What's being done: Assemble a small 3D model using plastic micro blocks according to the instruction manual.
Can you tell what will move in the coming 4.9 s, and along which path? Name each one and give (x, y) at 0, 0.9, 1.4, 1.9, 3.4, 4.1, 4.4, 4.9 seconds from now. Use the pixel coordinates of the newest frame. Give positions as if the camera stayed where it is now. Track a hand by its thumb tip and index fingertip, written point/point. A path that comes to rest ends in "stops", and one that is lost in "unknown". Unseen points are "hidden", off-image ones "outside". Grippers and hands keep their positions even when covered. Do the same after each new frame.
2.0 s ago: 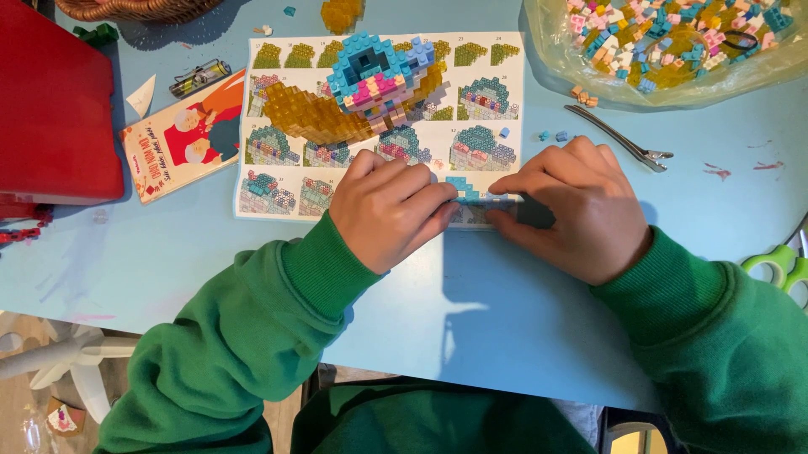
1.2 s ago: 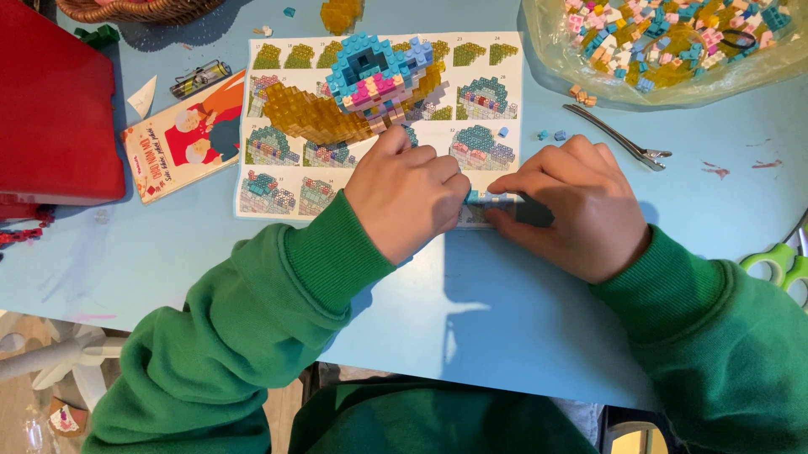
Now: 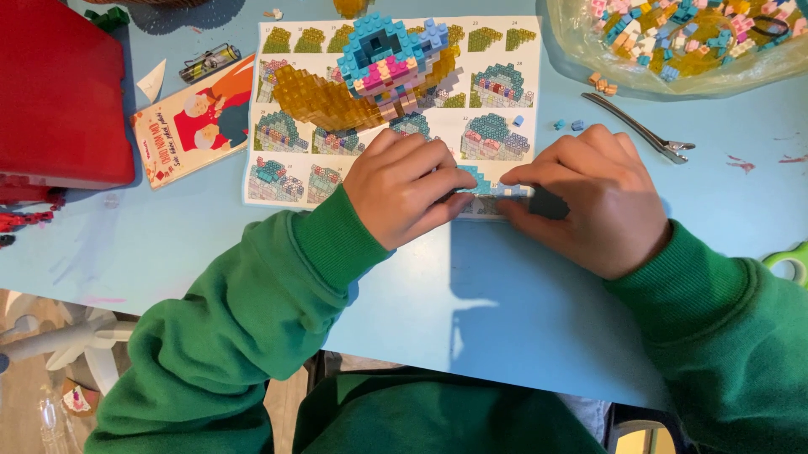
left hand: (471, 191)/(465, 183) (463, 192)/(458, 191) (451, 186)/(447, 160) (452, 183)/(446, 166) (443, 179)/(448, 168) stops
right hand: (502, 204)/(506, 178) (498, 205)/(506, 179) (498, 201)/(507, 176) (504, 195)/(508, 172) (608, 139)/(611, 110) (738, 50)/(738, 34) (743, 52)/(743, 40) outside

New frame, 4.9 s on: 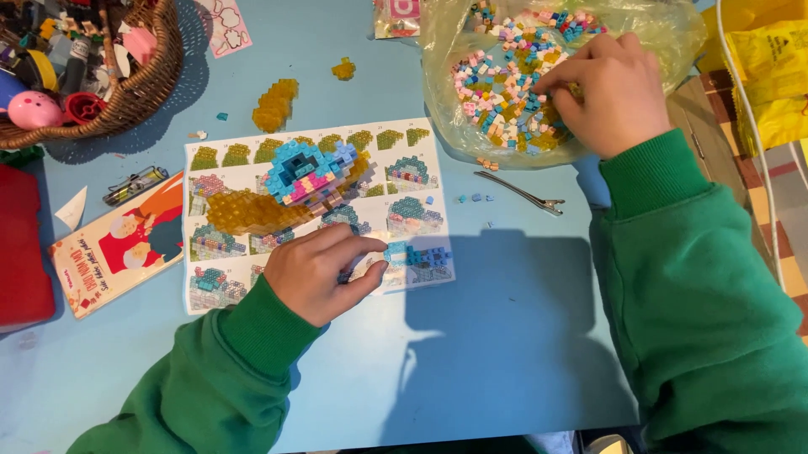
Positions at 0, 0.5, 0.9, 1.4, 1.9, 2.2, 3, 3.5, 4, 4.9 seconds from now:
right hand: (558, 84)/(541, 85) (551, 101)/(552, 84) (544, 84)/(546, 80) (560, 62)/(553, 62) (551, 73)/(548, 70) (536, 75)/(551, 69) (537, 83)/(541, 82) (533, 74)/(527, 67) (540, 70)/(545, 59) (538, 60)/(559, 62)

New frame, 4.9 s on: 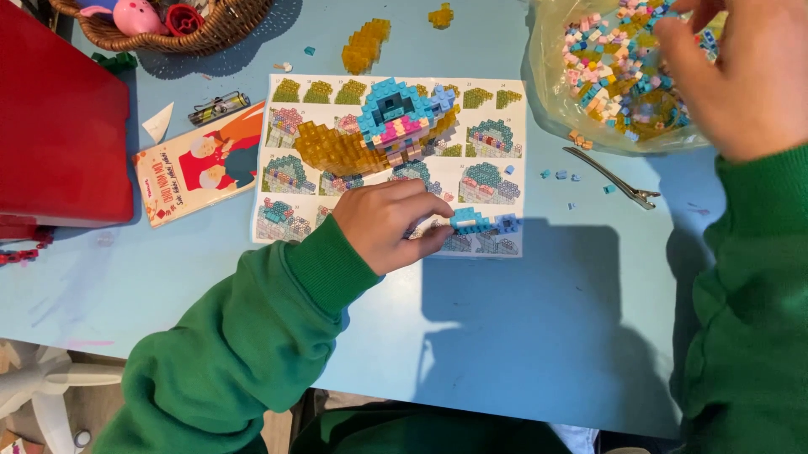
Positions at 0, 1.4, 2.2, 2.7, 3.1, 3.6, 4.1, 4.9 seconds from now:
flat blue micro-block subassembly: (482, 223) (478, 216) (472, 209) (465, 205) stops
left hand: (447, 228)/(447, 215) (454, 227)/(444, 220) (449, 214)/(434, 221) (433, 207)/(421, 234) (444, 209)/(425, 225) (427, 206)/(417, 227) (413, 210)/(424, 228) (426, 206)/(417, 231)
right hand: (663, 26)/(689, 31) (489, 225)/(488, 196) (487, 223)/(484, 202) stops

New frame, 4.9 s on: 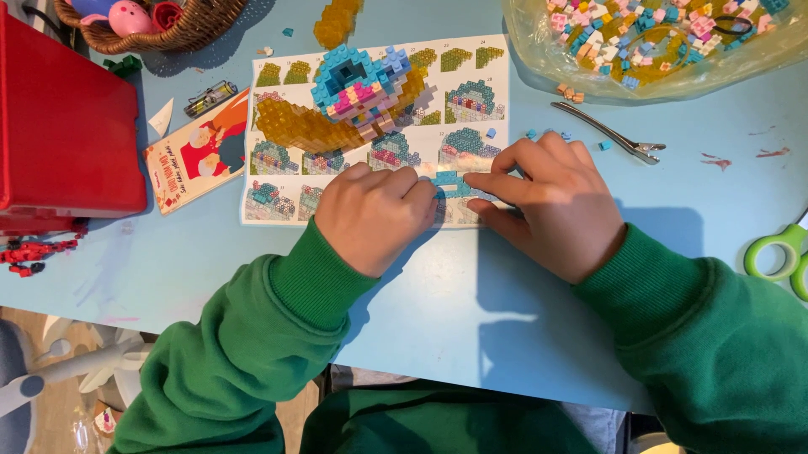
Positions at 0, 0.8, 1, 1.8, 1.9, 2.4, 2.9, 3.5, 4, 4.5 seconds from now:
flat blue micro-block subassembly: (453, 185) (458, 184) (459, 184) (455, 190) (451, 191) (446, 187) (444, 168) (451, 173) stops
left hand: (415, 188)/(406, 213) (394, 192)/(410, 211) (394, 192)/(410, 211) (432, 201)/(427, 218) (433, 199)/(426, 212) (429, 190)/(420, 206) (439, 191)/(438, 171) (433, 194)/(435, 175) stops
right hand: (475, 203)/(469, 178) (474, 203)/(468, 178) (475, 203)/(469, 178) (474, 204)/(468, 180) (474, 203)/(469, 178) (478, 205)/(472, 178) (488, 195)/(482, 169) (624, 146)/(617, 119) (599, 158)/(597, 128) (617, 151)/(612, 128)

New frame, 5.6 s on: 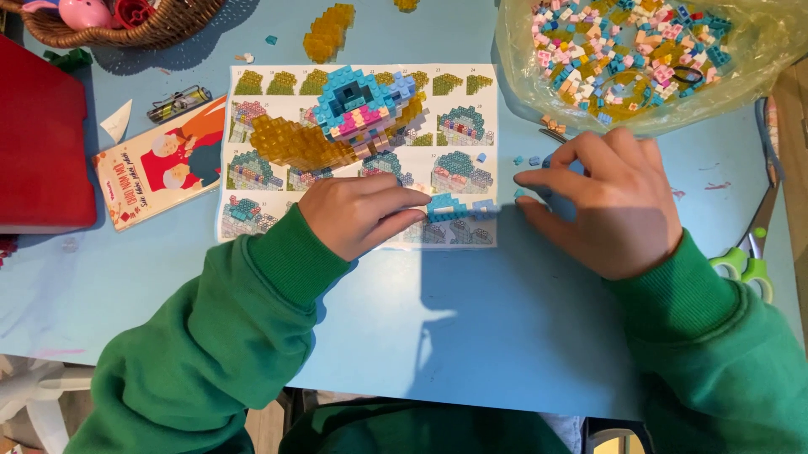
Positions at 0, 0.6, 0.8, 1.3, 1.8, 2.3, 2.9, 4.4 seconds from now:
left hand: (418, 216)/(423, 200) (418, 218)/(425, 202) (408, 212)/(426, 199) (413, 218)/(425, 204) (413, 239)/(424, 230) (405, 240)/(412, 235) (406, 241)/(414, 236) (404, 247)/(412, 240)
right hand: (521, 197)/(524, 176) (603, 156)/(598, 141) (586, 173)/(581, 156) (618, 147)/(618, 136) (616, 149)/(614, 126) (573, 78)/(566, 70) (606, 78)/(598, 66) (602, 51)/(601, 38)

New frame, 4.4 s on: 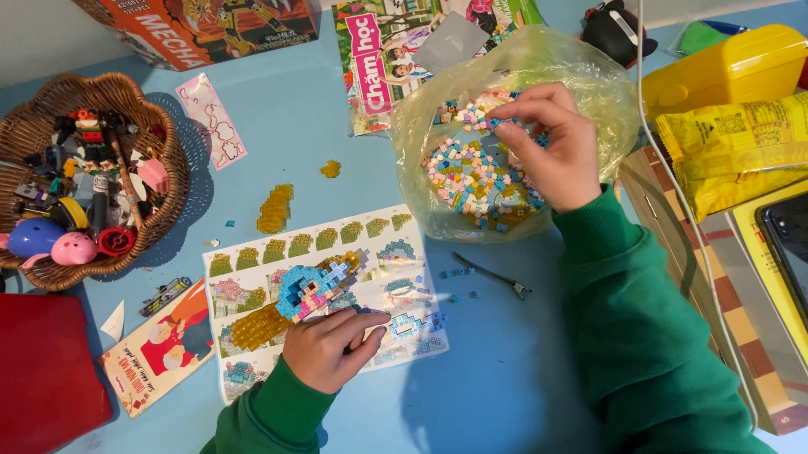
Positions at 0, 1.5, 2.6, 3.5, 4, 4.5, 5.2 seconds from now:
flat blue micro-block subassembly: (415, 323) (415, 323) (415, 323) (415, 323) (415, 323) (415, 323) (397, 311)
small teal micro block: hidden hidden hidden (385, 304) (389, 317) (393, 329) (399, 328)
left hand: (379, 330)/(386, 320) (379, 326)/(386, 316) (379, 324)/(385, 315) (385, 323)/(385, 311) (383, 338)/(385, 328) (377, 331)/(378, 330) (400, 336)/(390, 327)
right hand: (499, 125)/(495, 115) (469, 141)/(458, 136) (462, 138)/(459, 130) (392, 310)/(389, 308) (390, 328)/(396, 329) (401, 322)/(399, 316) (423, 296)/(420, 278)

